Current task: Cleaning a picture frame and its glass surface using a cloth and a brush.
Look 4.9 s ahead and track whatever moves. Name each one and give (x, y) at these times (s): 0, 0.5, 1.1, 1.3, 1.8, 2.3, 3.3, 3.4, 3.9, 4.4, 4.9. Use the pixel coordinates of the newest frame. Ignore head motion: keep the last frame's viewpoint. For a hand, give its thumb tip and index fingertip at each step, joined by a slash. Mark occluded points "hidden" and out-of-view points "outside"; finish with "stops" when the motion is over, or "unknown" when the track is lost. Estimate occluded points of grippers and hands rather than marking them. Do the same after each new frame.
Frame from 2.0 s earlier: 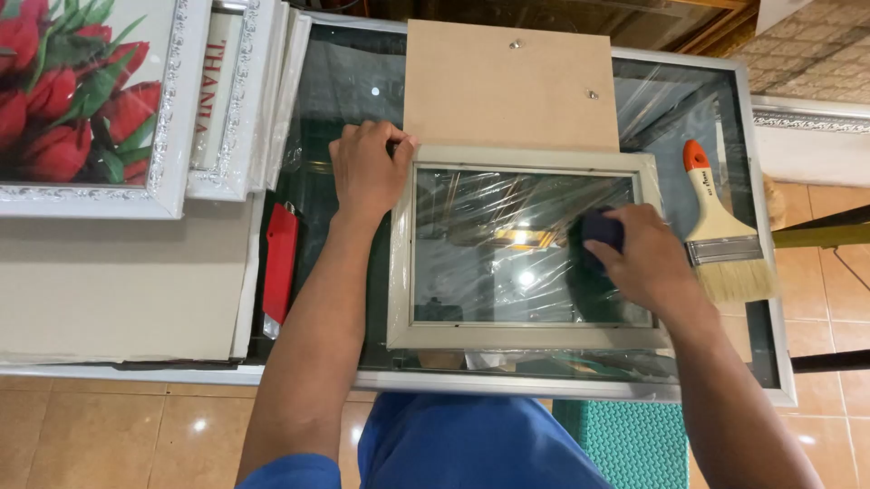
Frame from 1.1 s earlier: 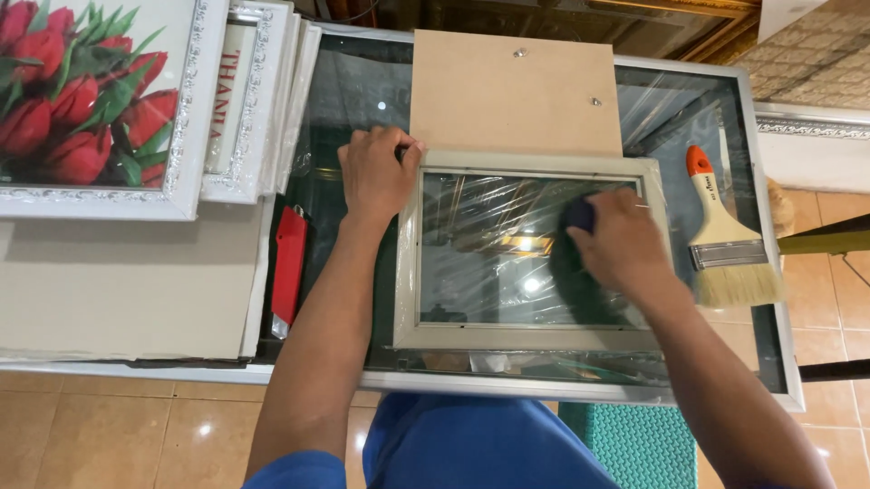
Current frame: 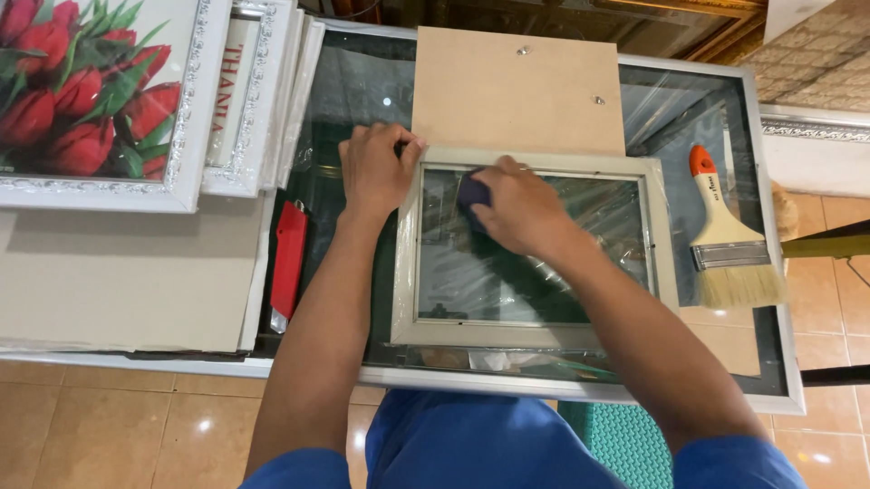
dark navy cloth: (473, 194) (534, 203) (432, 271) (442, 193) (622, 229) (491, 204) (481, 266) (481, 238) (443, 244) (500, 229) (607, 200)
right hand: (478, 213)/(478, 183) (530, 222)/(547, 204) (442, 291)/(437, 258) (447, 208)/(449, 177) (621, 242)/(629, 217) (491, 221)/(501, 192) (478, 288)/(485, 249) (478, 262)/(486, 224) (442, 262)/(448, 229) (500, 249)/(514, 222) (607, 211)/(609, 182)

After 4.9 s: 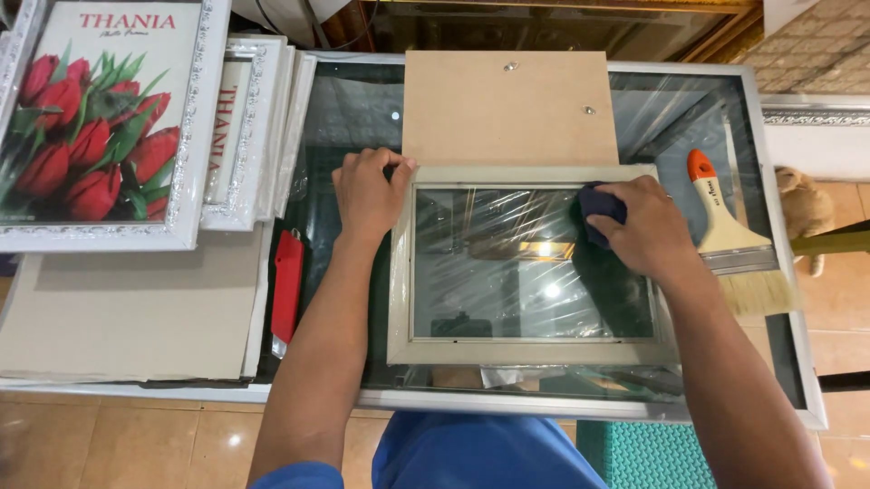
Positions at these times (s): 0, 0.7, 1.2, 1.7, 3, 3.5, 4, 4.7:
dark navy cloth: (600, 212) (456, 299) (627, 299) (453, 275) (468, 222) (426, 323) (443, 202) (625, 295)
right hand: (599, 222)/(601, 193) (471, 326)/(455, 296) (631, 319)/(621, 280) (464, 293)/(454, 259) (474, 245)/(472, 212) (449, 347)/(435, 321) (452, 218)/(453, 197) (645, 316)/(621, 282)

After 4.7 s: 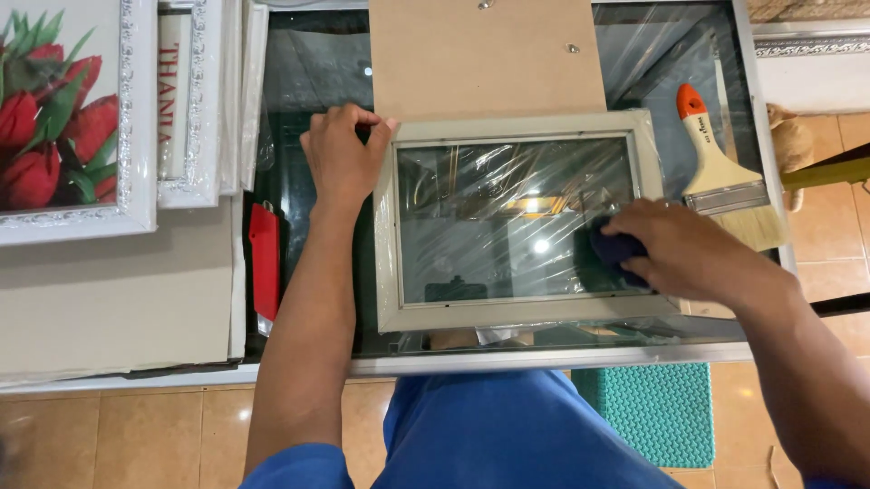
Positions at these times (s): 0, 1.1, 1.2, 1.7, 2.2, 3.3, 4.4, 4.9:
dark navy cloth: (616, 249) (511, 163) (510, 164) (501, 168) (421, 172) (421, 213) (492, 230) (555, 236)
left hand: (393, 123)/(377, 130) (516, 176)/(501, 142) (501, 166)/(501, 142) (500, 162)/(496, 152) (417, 138)/(384, 160) (424, 188)/(383, 166) (498, 204)/(467, 197) (573, 211)/(543, 198)
right hand: (636, 268)/(611, 236) (513, 168)/(515, 136) (513, 167)/(514, 137) (506, 172)/(513, 156) (645, 132)/(658, 103) (637, 141)/(629, 122) (629, 126)/(626, 121) (628, 124)/(626, 120)

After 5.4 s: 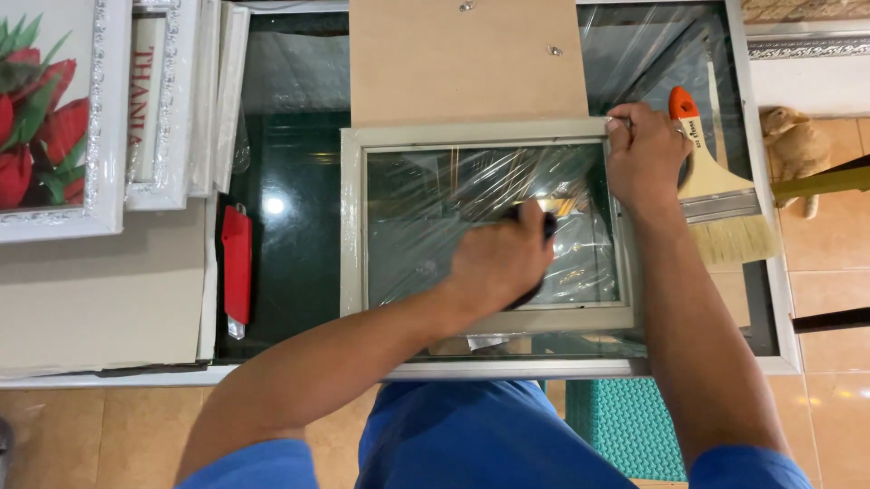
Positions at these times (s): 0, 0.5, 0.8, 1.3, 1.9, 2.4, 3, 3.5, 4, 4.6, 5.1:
dark navy cloth: (534, 251) (440, 254) (457, 251) (547, 247) (558, 211) (392, 210) (582, 206) (490, 195) (525, 195) (569, 186) (385, 220)
left hand: (550, 239)/(523, 222) (451, 232)/(419, 224) (466, 236)/(438, 227) (566, 220)/(536, 208) (576, 205)/(553, 186) (395, 183)/(364, 178) (598, 164)/(567, 155) (493, 162)/(465, 160) (532, 154)/(507, 153) (588, 165)/(563, 158) (378, 192)/(352, 185)

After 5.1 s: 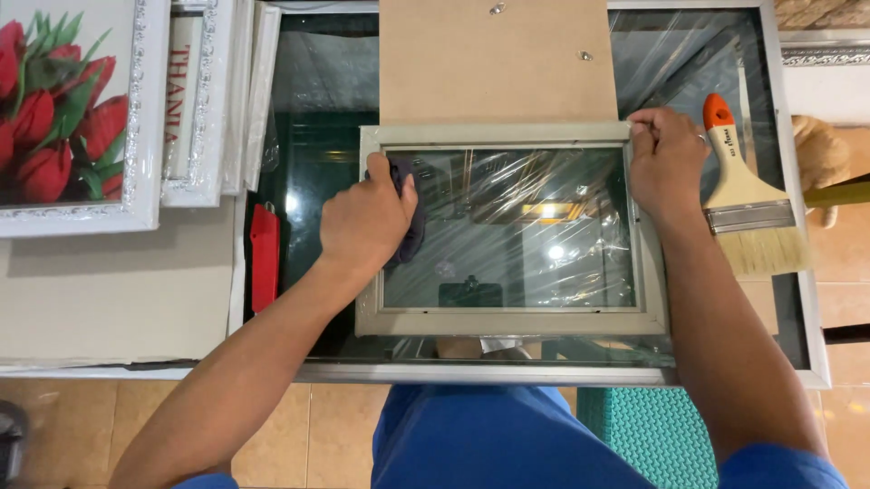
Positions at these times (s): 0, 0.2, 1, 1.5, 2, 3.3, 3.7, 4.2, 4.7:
dark navy cloth: (409, 211) (485, 204) (426, 215) (593, 229) (499, 221) (617, 248) (525, 256) (536, 260) (630, 270)
left hand: (405, 182)/(378, 174) (493, 182)/(465, 175) (431, 195)/(400, 186) (613, 205)/(586, 194) (512, 219)/(484, 207) (611, 258)/(608, 253) (526, 258)/(529, 260) (527, 273)/(521, 272) (622, 266)/(626, 261)

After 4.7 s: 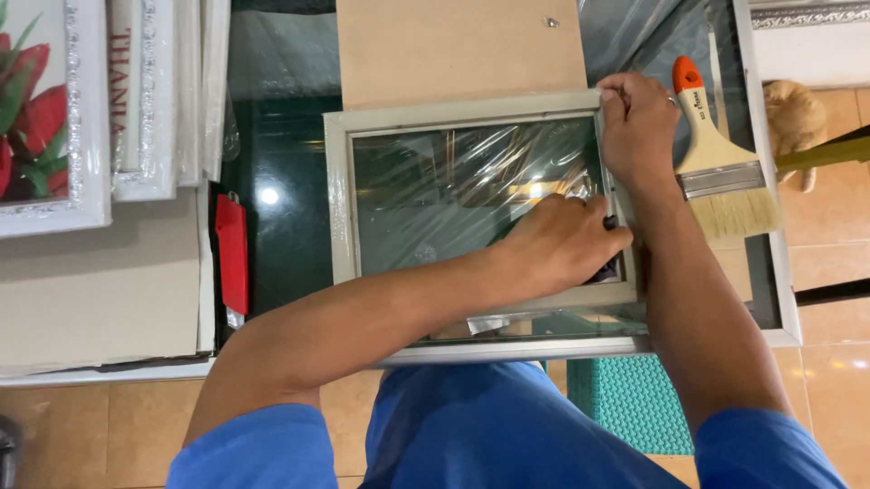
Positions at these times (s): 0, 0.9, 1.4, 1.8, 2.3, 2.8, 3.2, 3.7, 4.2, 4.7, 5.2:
dark navy cloth: (604, 250) (593, 206) (431, 179) (474, 162) (594, 142) (593, 240) (575, 172) (520, 143) (352, 198) (586, 270) (364, 268)
left hand: (596, 246)/(600, 241) (586, 193)/(595, 192) (434, 155)/(401, 149) (468, 154)/(448, 151) (589, 152)/(580, 129) (563, 256)/(599, 201) (458, 147)/(465, 88) (338, 119)/(336, 121) stops
right hand: (612, 97)/(604, 92) (605, 107)/(598, 99) (610, 103)/(604, 98) (608, 102)/(602, 96) (611, 107)/(601, 94) (625, 102)/(635, 67) (580, 170)/(574, 131) (509, 172)/(526, 130) (383, 215)/(342, 187) (600, 290)/(584, 274) (384, 286)/(362, 270)

